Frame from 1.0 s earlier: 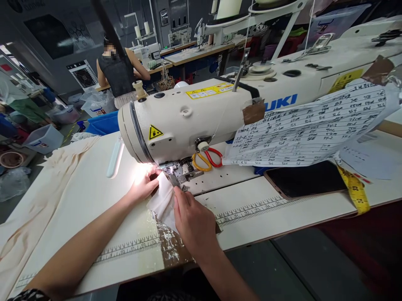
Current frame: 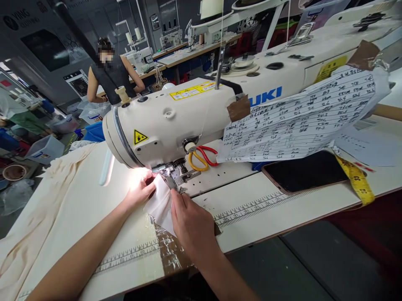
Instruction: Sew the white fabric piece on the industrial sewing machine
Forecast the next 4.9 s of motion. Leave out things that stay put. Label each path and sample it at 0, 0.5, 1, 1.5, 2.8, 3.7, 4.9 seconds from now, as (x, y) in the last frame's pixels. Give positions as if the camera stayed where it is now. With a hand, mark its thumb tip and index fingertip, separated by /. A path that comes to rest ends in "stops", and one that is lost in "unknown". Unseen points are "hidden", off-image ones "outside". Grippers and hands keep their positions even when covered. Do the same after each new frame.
white fabric piece: (160, 202) (161, 204) (162, 207) (176, 235) (175, 232) (170, 216) (158, 188)
wooden-handled metal awl: (171, 188) (172, 189) (174, 189) (195, 235) (176, 220) (170, 211) (213, 218)
left hand: (160, 179)/(159, 180) (158, 182)/(159, 182) (155, 186)/(163, 186) (163, 197)/(169, 187) (164, 206)/(168, 190) (162, 203)/(166, 189) (165, 208)/(170, 198)
right hand: (178, 200)/(173, 191) (180, 200)/(172, 192) (180, 199)/(174, 191) (199, 243)/(195, 230) (181, 226)/(178, 217) (174, 215)/(172, 208) (199, 219)/(204, 212)

